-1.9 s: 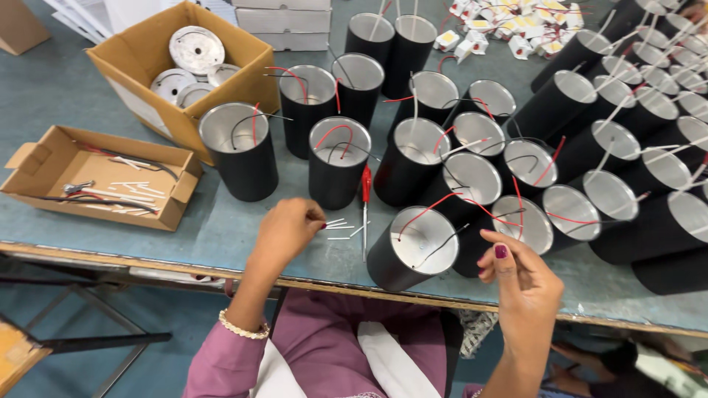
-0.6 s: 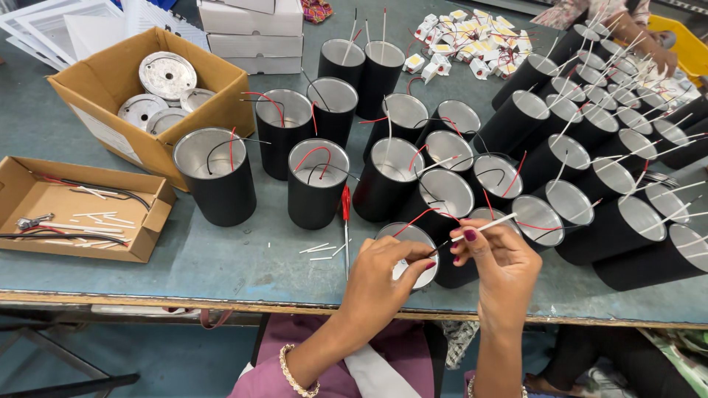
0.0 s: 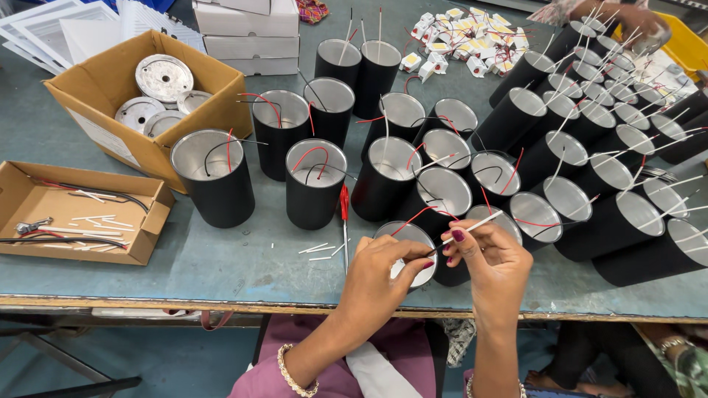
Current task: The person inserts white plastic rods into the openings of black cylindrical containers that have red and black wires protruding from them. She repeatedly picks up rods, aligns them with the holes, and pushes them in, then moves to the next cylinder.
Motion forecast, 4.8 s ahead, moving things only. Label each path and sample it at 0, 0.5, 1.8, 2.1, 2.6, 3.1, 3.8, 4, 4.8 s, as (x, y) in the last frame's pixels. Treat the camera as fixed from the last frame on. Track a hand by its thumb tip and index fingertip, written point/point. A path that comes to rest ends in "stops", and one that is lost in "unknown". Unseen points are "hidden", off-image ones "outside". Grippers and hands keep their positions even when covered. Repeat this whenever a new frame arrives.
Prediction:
thin white rod: (472, 228) (469, 242) (460, 235) (461, 240) (462, 249) (451, 255) (437, 260) (436, 260) (431, 262)
left hand: (427, 263)/(427, 252) (429, 265)/(427, 252) (432, 261)/(427, 250) (432, 257)/(430, 250) (436, 271)/(432, 260) (425, 269)/(424, 264) (437, 278)/(426, 267) (434, 274)/(424, 263) (339, 265)/(332, 244)
right hand: (459, 231)/(454, 228) (457, 245)/(450, 239) (449, 243)/(458, 247) (459, 244)/(454, 236) (451, 244)/(461, 260) (441, 252)/(444, 261) (453, 258)/(445, 248) (448, 258)/(442, 251) (469, 321)/(461, 311)

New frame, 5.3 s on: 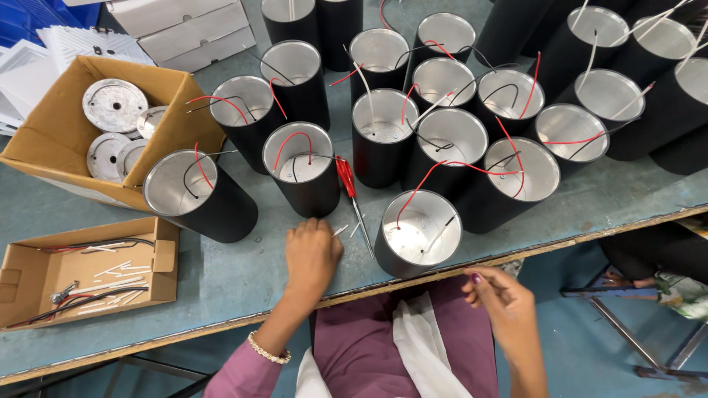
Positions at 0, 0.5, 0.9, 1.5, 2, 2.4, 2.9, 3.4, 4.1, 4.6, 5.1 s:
thin white rod: hidden hidden hidden hidden hidden hidden hidden (365, 280) (396, 298) (455, 219) (485, 210)
bunch of short white rods: (345, 230) (345, 230) (345, 230) (345, 230) (351, 223) (353, 224) (351, 227) (362, 264) (342, 239) (393, 194) (394, 229)
left hand: (333, 238)/(326, 235) (344, 238)/(335, 236) (355, 235)/(342, 229) (348, 230)/(342, 226) (348, 229)/(341, 226) (348, 232)/(341, 226) (345, 234)/(343, 236) (362, 274)/(366, 277) (333, 245)/(347, 239) (409, 191)/(404, 180) (423, 217)/(423, 205)
right hand: (477, 280)/(466, 272) (476, 283)/(463, 277) (465, 287)/(454, 279) (434, 295)/(424, 288) (417, 304)/(407, 299) (411, 304)/(400, 297) (407, 302)/(395, 297) (373, 290)/(368, 277) (393, 305)/(393, 294) (453, 223)/(452, 214) (482, 216)/(485, 203)

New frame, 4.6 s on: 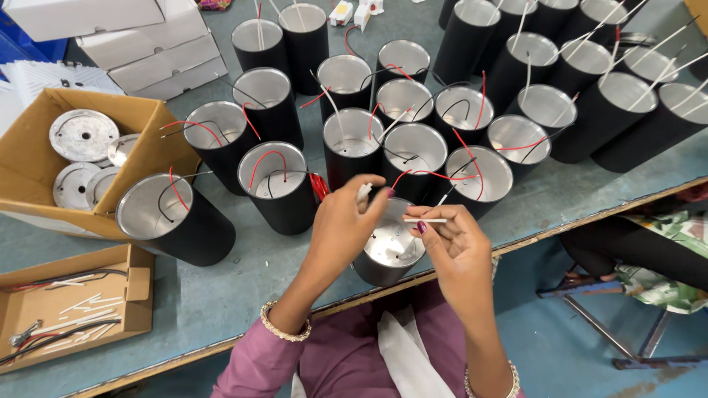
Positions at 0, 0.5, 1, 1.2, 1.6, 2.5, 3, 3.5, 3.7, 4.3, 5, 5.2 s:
thin white rod: (425, 220) (450, 209) (448, 222) (450, 222) (449, 224) (425, 225) (408, 220) (392, 217) stops
bunch of short white rods: (364, 193) (364, 224) (368, 229) (368, 230) (368, 229) (363, 235) (367, 229) (359, 224) (355, 221) (374, 217) (356, 224) (350, 226)
left hand: (382, 197)/(377, 187) (396, 221)/(396, 210) (399, 226)/(404, 215) (400, 227)/(405, 217) (398, 227)/(405, 219) (388, 235)/(390, 223) (392, 230)/(391, 219) (383, 229)/(380, 221) (386, 230)/(381, 217) (383, 229)/(381, 218) (374, 223)/(376, 221) (381, 225)/(380, 218)
right hand: (424, 223)/(422, 215) (447, 215)/(450, 203) (442, 230)/(448, 215) (444, 230)/(450, 215) (444, 231)/(449, 217) (422, 231)/(421, 218) (406, 227)/(404, 221) (391, 224)/(391, 219) (390, 224)/(388, 213) (400, 216)/(403, 210) (406, 215)/(406, 210) (406, 217)/(404, 205)

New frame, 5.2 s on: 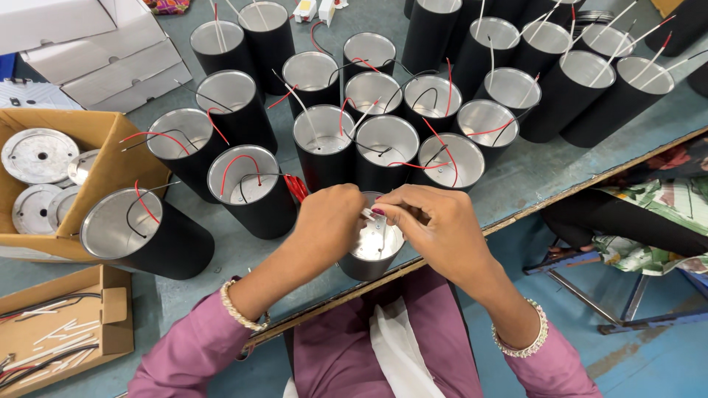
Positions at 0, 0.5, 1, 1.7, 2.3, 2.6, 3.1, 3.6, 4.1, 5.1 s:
thin white rod: (371, 214) (351, 247) (334, 248) (379, 226) (420, 196) (419, 194) (416, 195) (413, 201) (399, 208) (330, 255)
bunch of short white rods: (325, 229) (310, 237) (307, 246) (327, 210) (325, 225) (327, 231) (325, 233) (325, 235) (334, 229) (312, 249)
left hand: (362, 220)/(360, 213) (304, 216)/(328, 222) (301, 230)/(344, 212) (362, 201)/(360, 191) (361, 223)/(360, 217) (364, 228)/(363, 219) (363, 230)/(362, 222) (362, 232)/(359, 222) (364, 229)/(360, 218) (312, 223)/(363, 207)
right hand: (383, 210)/(381, 199) (365, 255)/(359, 241) (351, 256)/(348, 243) (377, 241)/(377, 233) (406, 205)/(404, 194) (405, 203)/(406, 191) (402, 205)/(404, 194) (403, 213)/(397, 201) (389, 218)/(386, 207) (354, 266)/(351, 246)

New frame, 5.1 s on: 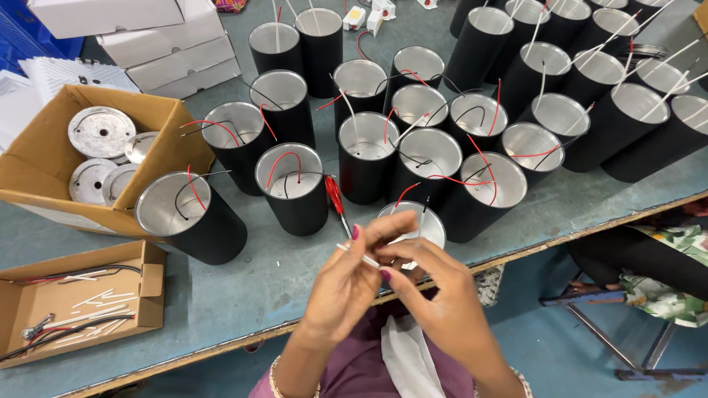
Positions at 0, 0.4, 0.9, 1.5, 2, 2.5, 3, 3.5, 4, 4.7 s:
thin white rod: (368, 261) (385, 257) (431, 231) (442, 217) (433, 220) (414, 224) (405, 227) (409, 228) (414, 229) (424, 233)
bunch of short white rods: (352, 253) (356, 253) (360, 219) (355, 244) (356, 244) hidden hidden hidden hidden hidden
left hand: (356, 228)/(404, 218) (348, 229)/(386, 212) (394, 212)/(394, 199) (395, 233)/(395, 223) (398, 234)/(396, 224) (393, 239)/(397, 226) (396, 237)/(396, 228) (397, 237)/(394, 232) (406, 240)/(401, 235) (411, 238)/(411, 229)
right hand: (390, 274)/(389, 255) (399, 266)/(393, 256) (431, 238)/(426, 229) (432, 225)/(432, 215) (426, 228)/(426, 218) (412, 232)/(409, 226) (407, 238)/(401, 221) (398, 230)/(410, 228) (414, 227)/(424, 233) (431, 230)/(430, 231)

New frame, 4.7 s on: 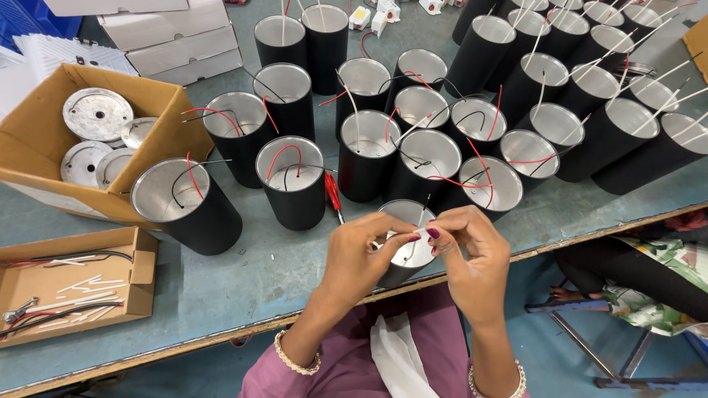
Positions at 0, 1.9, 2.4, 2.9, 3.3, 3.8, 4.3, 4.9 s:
black cylindrical container with wires: (405, 244) (676, 173) (671, 164) (669, 141) (678, 148) (678, 148) hidden hidden
thin white rod: (419, 224) (692, 169) (678, 151) (692, 118) (702, 114) hidden hidden hidden
thin white rod: (426, 231) (677, 146) (669, 133) (679, 108) (688, 103) hidden hidden hidden
bunch of short white rods: hidden hidden hidden hidden hidden hidden (381, 262) (397, 232)
right hand: (433, 229)/(432, 229) (632, 184)/(675, 199) (610, 182)/(684, 179) (610, 174)/(649, 172) (624, 179)/(629, 177) (517, 284)/(506, 288) (384, 272)/(383, 266) (395, 242)/(397, 239)

